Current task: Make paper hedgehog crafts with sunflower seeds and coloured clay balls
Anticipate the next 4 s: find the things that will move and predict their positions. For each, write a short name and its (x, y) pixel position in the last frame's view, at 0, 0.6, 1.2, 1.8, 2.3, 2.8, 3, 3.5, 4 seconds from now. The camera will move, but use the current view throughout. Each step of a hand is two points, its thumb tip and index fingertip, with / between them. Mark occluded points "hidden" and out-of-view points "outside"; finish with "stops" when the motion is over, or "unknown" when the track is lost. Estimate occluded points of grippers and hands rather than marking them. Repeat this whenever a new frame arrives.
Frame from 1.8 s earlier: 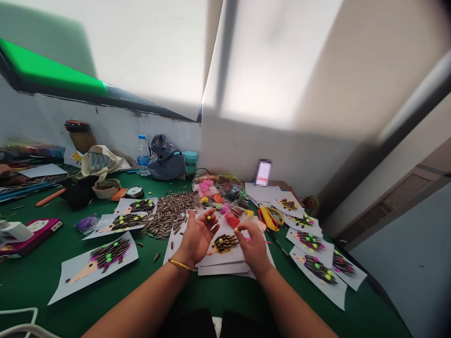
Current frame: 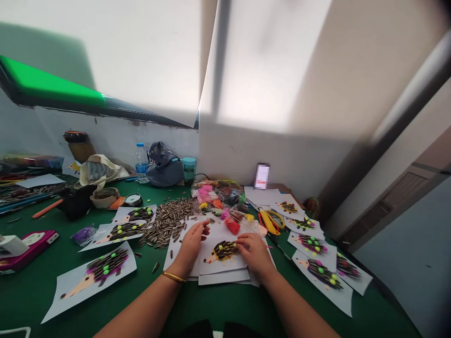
left hand: (205, 225)/(209, 222) (217, 234)/(217, 230) (220, 236)/(222, 249) (209, 226)/(215, 234) stops
right hand: (238, 242)/(234, 243) (236, 243)/(231, 238) (216, 244)/(215, 241) (233, 234)/(230, 233) (231, 239)/(227, 238) (230, 239)/(225, 238) stops

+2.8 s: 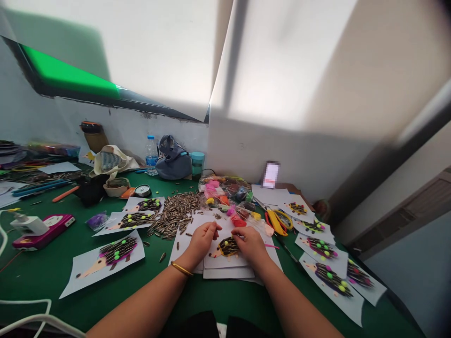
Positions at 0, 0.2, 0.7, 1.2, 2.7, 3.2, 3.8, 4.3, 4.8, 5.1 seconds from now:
light green clay lump: hidden hidden hidden hidden hidden hidden hidden (227, 201) (224, 205) (233, 221)
small clear plastic bag: hidden hidden hidden hidden hidden hidden hidden (228, 202) (225, 205) (233, 222)
left hand: (217, 222)/(221, 231) (217, 222)/(221, 231) (217, 223)/(222, 231) (217, 223)/(222, 231) (215, 213)/(215, 215) (220, 227)/(218, 227) (225, 211)/(226, 207) (227, 206)/(225, 204) (224, 211)/(222, 205) (232, 226)/(229, 224)
right hand: (236, 235)/(230, 233) (235, 236)/(229, 234) (234, 236)/(229, 236) (233, 236)/(229, 235) (245, 235)/(239, 233) (243, 238)/(237, 236) (244, 235)/(238, 230) (243, 235)/(237, 229) (243, 233)/(238, 223) (236, 231)/(233, 221)

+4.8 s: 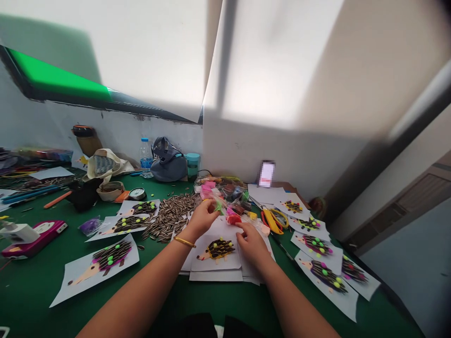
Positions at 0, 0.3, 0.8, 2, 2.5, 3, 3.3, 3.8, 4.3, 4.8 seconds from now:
red and yellow scissors: (278, 218) (278, 218) (278, 218) (278, 218) (278, 218) (278, 218) (278, 218) (278, 218) (278, 218) (264, 212)
light green clay lump: (219, 207) (228, 222) (236, 229) (238, 231) (237, 230) (236, 231) (236, 227) (234, 227) (233, 223) (228, 218)
small clear plastic bag: (220, 207) (228, 223) (233, 228) (232, 228) (233, 230) (234, 233) (234, 229) (233, 230) (230, 225) (225, 220)
left hand: (219, 212)/(218, 206) (227, 227)/(224, 225) (226, 226)/(226, 228) (228, 233)/(225, 224) (228, 231)/(226, 235) (233, 237)/(228, 238) (231, 234)/(227, 237) (227, 236)/(230, 237) (227, 228)/(226, 227) (221, 225)/(218, 223)
right hand: (239, 233)/(234, 224) (231, 232)/(228, 222) (237, 232)/(234, 229) (236, 233)/(235, 219) (238, 231)/(238, 221) (228, 242)/(230, 224) (237, 234)/(241, 227) (234, 236)/(232, 235) (233, 236)/(227, 232) (267, 221)/(266, 214)

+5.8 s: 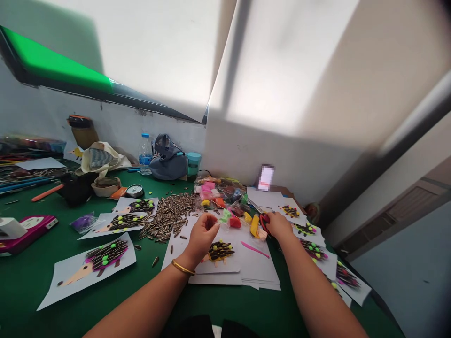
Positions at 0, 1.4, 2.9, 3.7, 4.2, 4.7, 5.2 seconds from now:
red and yellow scissors: (263, 219) (234, 258) (265, 226) (271, 224) stops
light green clay lump: (225, 216) (204, 205) (210, 208) (224, 221) (230, 227) stops
small clear plastic bag: (223, 218) (206, 208) (210, 209) (224, 223) (228, 229) stops
left hand: (221, 224)/(217, 222) (206, 210)/(200, 213) (212, 213)/(208, 211) (222, 224)/(223, 223) (222, 226)/(221, 234) (221, 224)/(224, 219) (220, 225)/(221, 229)
right hand: (269, 223)/(267, 216) (236, 248)/(223, 257) (259, 223)/(257, 220) (231, 228)/(232, 233) (235, 233)/(234, 239) (237, 230)/(236, 236) (238, 231)/(238, 238)

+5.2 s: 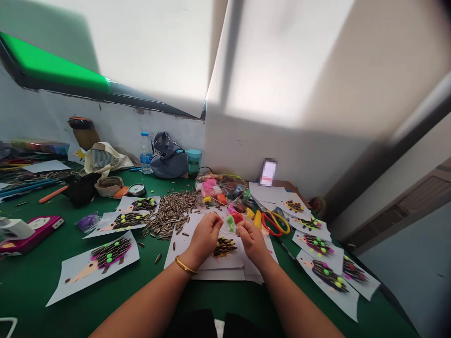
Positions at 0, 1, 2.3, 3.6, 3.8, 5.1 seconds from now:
left hand: (221, 222)/(222, 226) (229, 224)/(227, 221) (226, 232)/(229, 224) (230, 228)/(225, 222) (230, 227)/(226, 221) (233, 232)/(234, 224)
right hand: (239, 227)/(239, 235) (233, 232)/(237, 236) (234, 236)/(237, 233) (231, 233)/(236, 234) (236, 227)/(238, 233) (237, 229)/(237, 235)

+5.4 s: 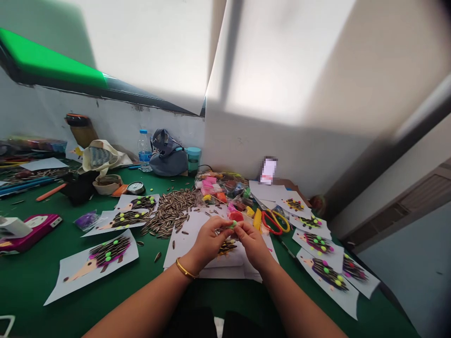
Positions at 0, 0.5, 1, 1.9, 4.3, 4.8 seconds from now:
light green clay lump: (233, 225) (233, 221) (233, 225) (232, 223) (213, 220) hidden
small clear plastic bag: (233, 226) (232, 223) (232, 229) (232, 227) hidden (271, 218)
left hand: (232, 230)/(233, 223) (224, 218)/(223, 221) (228, 222)/(229, 221) (227, 220)/(226, 224) (213, 210)/(217, 221) (214, 210)/(217, 215)
right hand: (236, 226)/(234, 232) (244, 221)/(244, 225) (244, 222)/(243, 226) (238, 222)/(236, 227) unknown

